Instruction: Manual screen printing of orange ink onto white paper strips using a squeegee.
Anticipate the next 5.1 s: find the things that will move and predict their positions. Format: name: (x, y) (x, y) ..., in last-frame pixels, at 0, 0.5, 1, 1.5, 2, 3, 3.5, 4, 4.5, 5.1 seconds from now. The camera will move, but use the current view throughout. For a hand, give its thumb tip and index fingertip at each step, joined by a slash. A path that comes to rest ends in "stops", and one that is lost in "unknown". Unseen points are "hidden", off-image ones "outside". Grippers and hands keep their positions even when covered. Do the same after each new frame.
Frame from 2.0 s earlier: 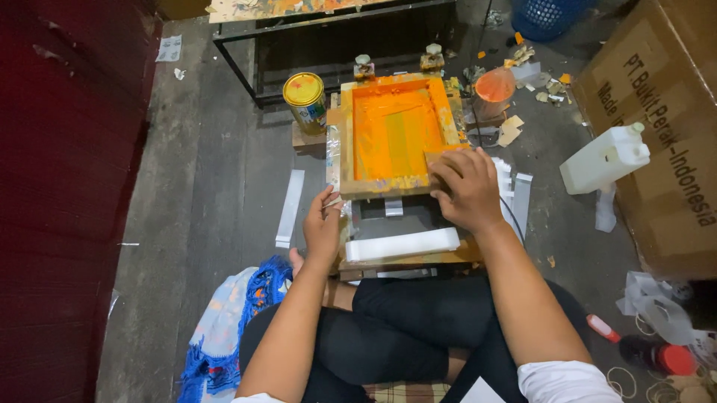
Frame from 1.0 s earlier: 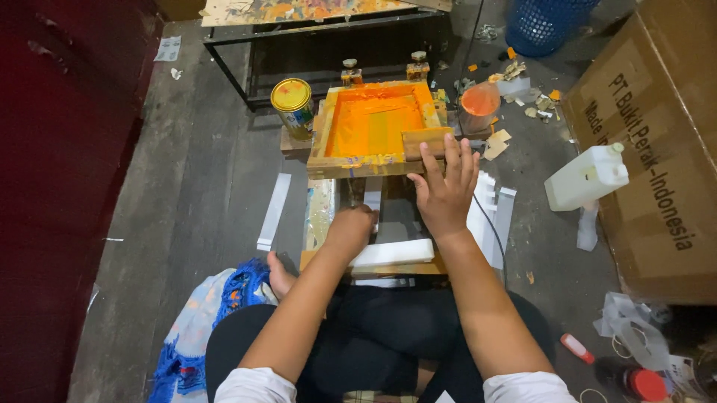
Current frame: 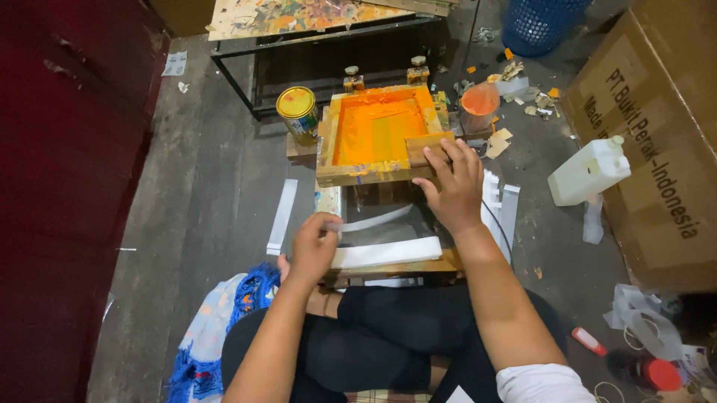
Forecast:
wooden screen printing frame with orange ink: (380, 134) (377, 147) (372, 153) stops
wooden squeegee: (429, 150) (399, 184) (376, 180) stops
translucent white paper strip: (373, 222) (359, 222) (368, 213) (375, 209) (384, 212) (353, 204) (354, 203) (359, 198) (360, 197) (348, 201)
left hand: (332, 235)/(342, 225) (327, 223)/(332, 209) (329, 224)/(333, 208) (337, 222)/(338, 215) (350, 228)/(350, 224) (319, 216)/(320, 209) (312, 213)/(312, 205) (309, 212)/(309, 204) (310, 214)/(306, 204) (298, 203)/(296, 186)
right hand: (413, 180)/(425, 150) (416, 212)/(409, 181) (373, 236)/(368, 188) (356, 223)/(353, 203) (358, 214)/(358, 218) (390, 189)/(386, 183) (397, 192)/(395, 181) (412, 188)/(405, 181) (401, 192)/(412, 166) (400, 189)/(400, 183)

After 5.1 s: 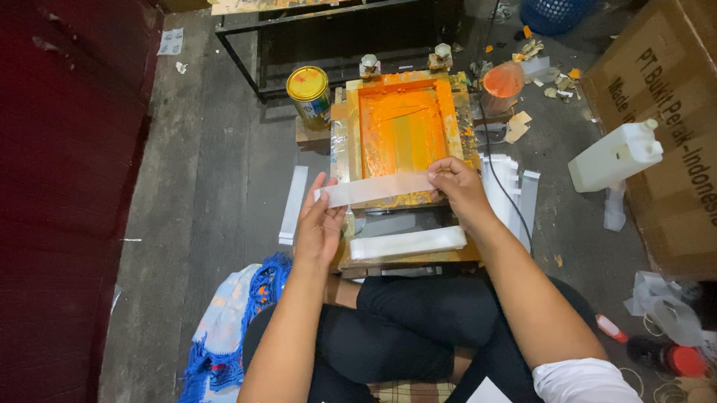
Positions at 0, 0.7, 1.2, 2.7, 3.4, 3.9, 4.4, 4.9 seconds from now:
translucent white paper strip: (376, 188) (348, 215) (359, 214) (410, 193) (418, 201) (394, 198) (389, 194) (385, 193)
left hand: (326, 191)/(321, 173) (373, 209)/(372, 193) (377, 212)/(375, 200) (363, 205)/(356, 186) (373, 212)/(369, 192) (351, 207)/(350, 195) (346, 207)/(344, 194) (343, 204)/(342, 193)
right hand: (430, 176)/(429, 169) (399, 201)/(399, 188) (411, 202)/(409, 188) (409, 197)/(405, 177) (399, 205)/(392, 195) (414, 189)/(410, 178) (427, 176)/(423, 166) (432, 175)/(430, 165)

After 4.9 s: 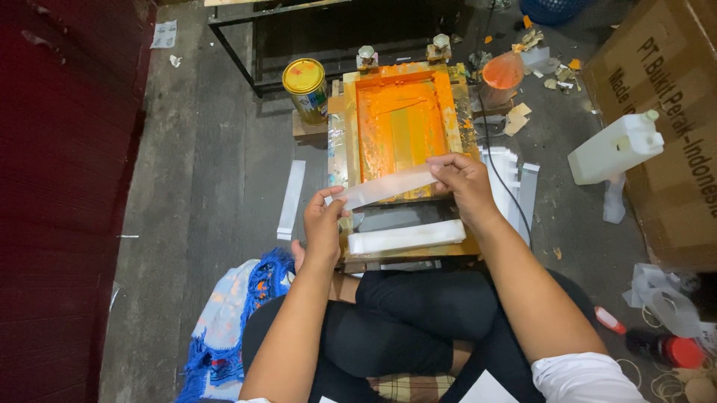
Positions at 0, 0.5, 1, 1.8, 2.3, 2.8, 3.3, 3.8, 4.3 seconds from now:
translucent white paper strip: (385, 188) (380, 187) (372, 190) (291, 192) (288, 191) (289, 188) (280, 189) (296, 205) (296, 205)
left hand: (343, 200)/(342, 187) (332, 197)/(336, 180) (331, 217)/(330, 207) (287, 230)/(291, 221) (290, 224)/(292, 215) (288, 222)/(288, 217) (284, 217)/(273, 216) (295, 210)/(280, 192) (362, 230)/(351, 200)
right hand: (433, 169)/(430, 159) (429, 174)/(430, 168) (424, 177)/(421, 172) (307, 180)/(299, 177) (296, 173)/(291, 169) (296, 182)/(294, 167) (300, 187)/(292, 162) (422, 197)/(417, 169) (432, 221)/(426, 195)

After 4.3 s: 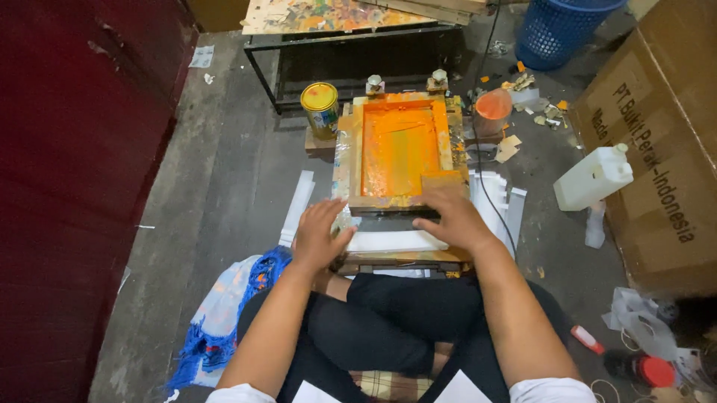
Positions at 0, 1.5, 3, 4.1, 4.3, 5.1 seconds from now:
translucent white paper strip: hidden (389, 239) (391, 238) (393, 205) stops
left hand: (354, 229)/(347, 201) (368, 252)/(369, 228) (372, 251)/(369, 230) (350, 211)/(339, 192) (349, 209)/(345, 195) (347, 206)/(343, 198)
right hand: (418, 224)/(414, 200) (424, 247)/(414, 228) (422, 246)/(418, 228) (421, 218)/(417, 192) (421, 219)/(417, 194) (405, 208)/(401, 197)

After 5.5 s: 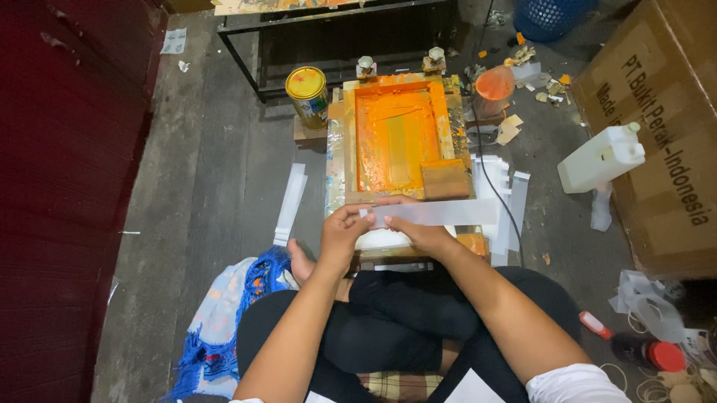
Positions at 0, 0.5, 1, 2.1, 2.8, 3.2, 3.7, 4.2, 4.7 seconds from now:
translucent white paper strip: (428, 213) (424, 211) (394, 207) (376, 195) (376, 195) (369, 201) (349, 218) (344, 221) (359, 218)
left hand: (374, 218)/(368, 206) (371, 216)/(367, 207) (344, 205)/(343, 191) (327, 199)/(323, 192) (327, 198)/(322, 192) (344, 197)/(343, 183) (372, 214)/(376, 198) (377, 218)/(381, 207) (373, 215)/(375, 204)
right hand: (384, 218)/(378, 200) (388, 214)/(380, 203) (393, 204)/(389, 197) (419, 186)/(414, 178) (429, 186)/(421, 174) (426, 190)/(418, 180) (406, 211)/(395, 202) (399, 217)/(395, 207) (412, 207)/(411, 199)

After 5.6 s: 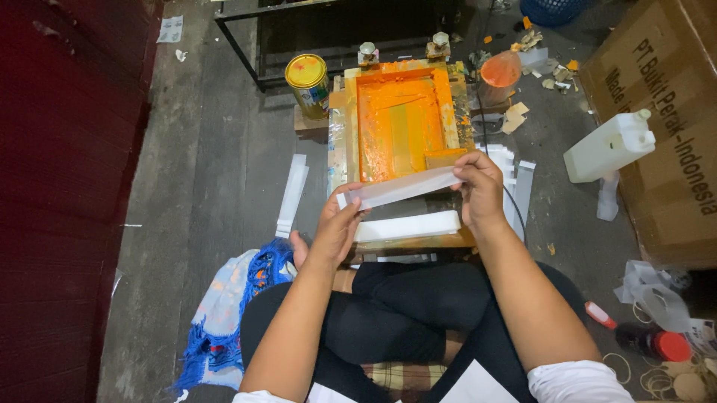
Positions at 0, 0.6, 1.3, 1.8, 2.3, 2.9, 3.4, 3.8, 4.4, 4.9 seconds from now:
translucent white paper strip: (400, 188) (395, 181) (397, 171) (394, 172) (394, 177) (400, 178) (412, 180) (435, 192) (429, 190) (402, 191)
left hand: (362, 197)/(361, 184) (344, 190)/(339, 179) (340, 191)/(337, 184) (339, 195)/(336, 184) (343, 205)/(339, 177) (344, 197)/(342, 175) (351, 197)/(348, 177) (375, 211)/(374, 187) (368, 204)/(365, 189) (352, 195)/(344, 186)
right hand: (456, 170)/(458, 164) (449, 167)/(450, 160) (446, 171)/(448, 166) (455, 173)/(451, 167) (440, 170)/(451, 158) (430, 174)/(429, 157) (425, 180)/(416, 162) (404, 199)/(400, 205) (408, 194)/(402, 181) (410, 190)/(405, 178)

